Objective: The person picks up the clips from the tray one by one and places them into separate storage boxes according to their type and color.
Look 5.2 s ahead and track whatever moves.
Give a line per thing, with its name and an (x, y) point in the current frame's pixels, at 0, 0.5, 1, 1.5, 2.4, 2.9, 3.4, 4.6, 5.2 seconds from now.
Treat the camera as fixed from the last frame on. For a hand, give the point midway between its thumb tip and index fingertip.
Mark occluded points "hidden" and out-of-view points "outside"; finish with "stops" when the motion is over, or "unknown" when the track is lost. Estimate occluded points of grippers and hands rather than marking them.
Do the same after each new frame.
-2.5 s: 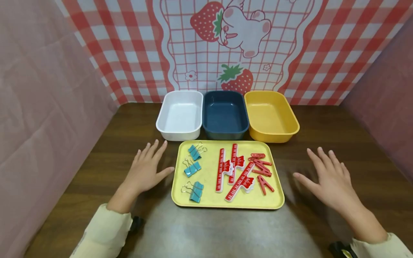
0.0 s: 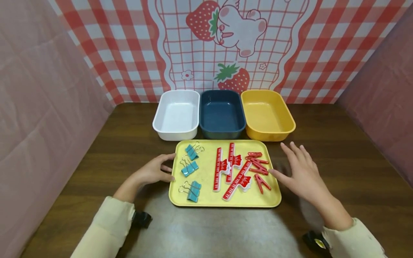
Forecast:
right hand: (278, 156) (270, 156) (260, 156) (251, 157) (230, 160) (219, 162) (210, 166) (191, 183) (191, 189)

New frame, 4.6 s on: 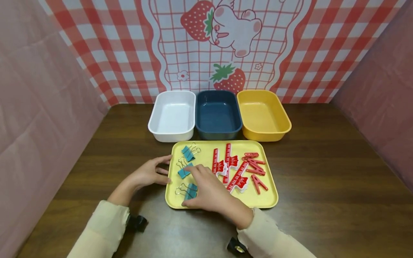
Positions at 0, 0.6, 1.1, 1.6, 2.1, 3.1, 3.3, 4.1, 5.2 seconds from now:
teal binder clip: (190, 192) (190, 192) (190, 188) (191, 182) (194, 171) (191, 149) (190, 144) (186, 134) (181, 122)
right hand: (187, 185) (188, 191) (187, 187) (189, 178) (193, 168) (192, 143) (190, 140) (187, 129) (183, 118)

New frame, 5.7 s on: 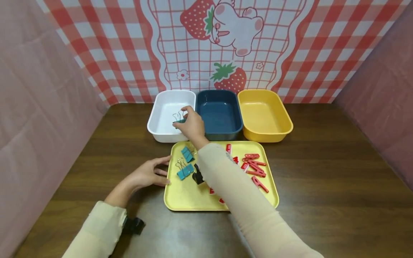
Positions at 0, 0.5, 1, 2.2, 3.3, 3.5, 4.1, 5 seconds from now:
right hand: (182, 116) (190, 113) (194, 116) (193, 129) (190, 142) (189, 144) (183, 153) (184, 168)

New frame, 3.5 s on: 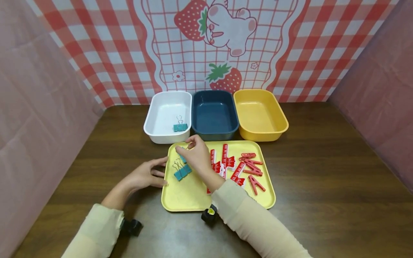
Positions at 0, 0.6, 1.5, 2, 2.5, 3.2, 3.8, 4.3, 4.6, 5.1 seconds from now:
teal binder clip: (183, 171) (183, 171) (181, 170) (182, 164) (181, 154) (178, 142) (178, 129) (179, 124) (179, 123) (177, 129)
right hand: (185, 145) (180, 154) (181, 169) (181, 162) (180, 153) (178, 138) (179, 126) (180, 121) (179, 120) (183, 115)

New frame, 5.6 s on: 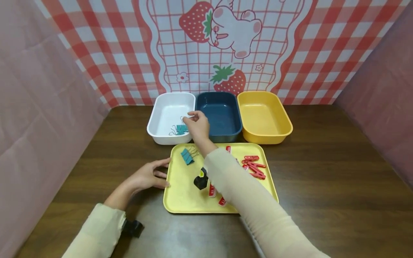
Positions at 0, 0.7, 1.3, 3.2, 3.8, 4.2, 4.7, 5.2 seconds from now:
teal binder clip: (187, 156) (187, 156) (187, 156) (183, 151) (179, 148) (175, 140) (174, 128) (179, 122)
right hand: (190, 117) (191, 128) (191, 137) (191, 152) (188, 148) (184, 141) (182, 130) (185, 123)

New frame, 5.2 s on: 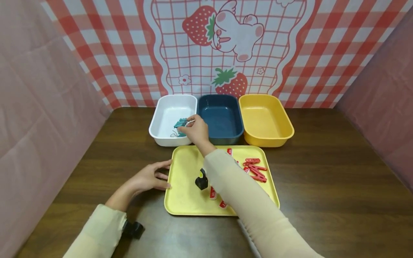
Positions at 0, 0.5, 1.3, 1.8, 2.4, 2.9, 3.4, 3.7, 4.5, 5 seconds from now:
red and white bag clip: (213, 193) (213, 193) (213, 193) (213, 193) (213, 193) (213, 193) (213, 193) (213, 193) (216, 175) (216, 175)
right hand: (187, 125) (190, 119) (199, 120) (202, 126) (208, 133) (214, 141) (219, 151) (220, 158) (222, 172) (223, 174)

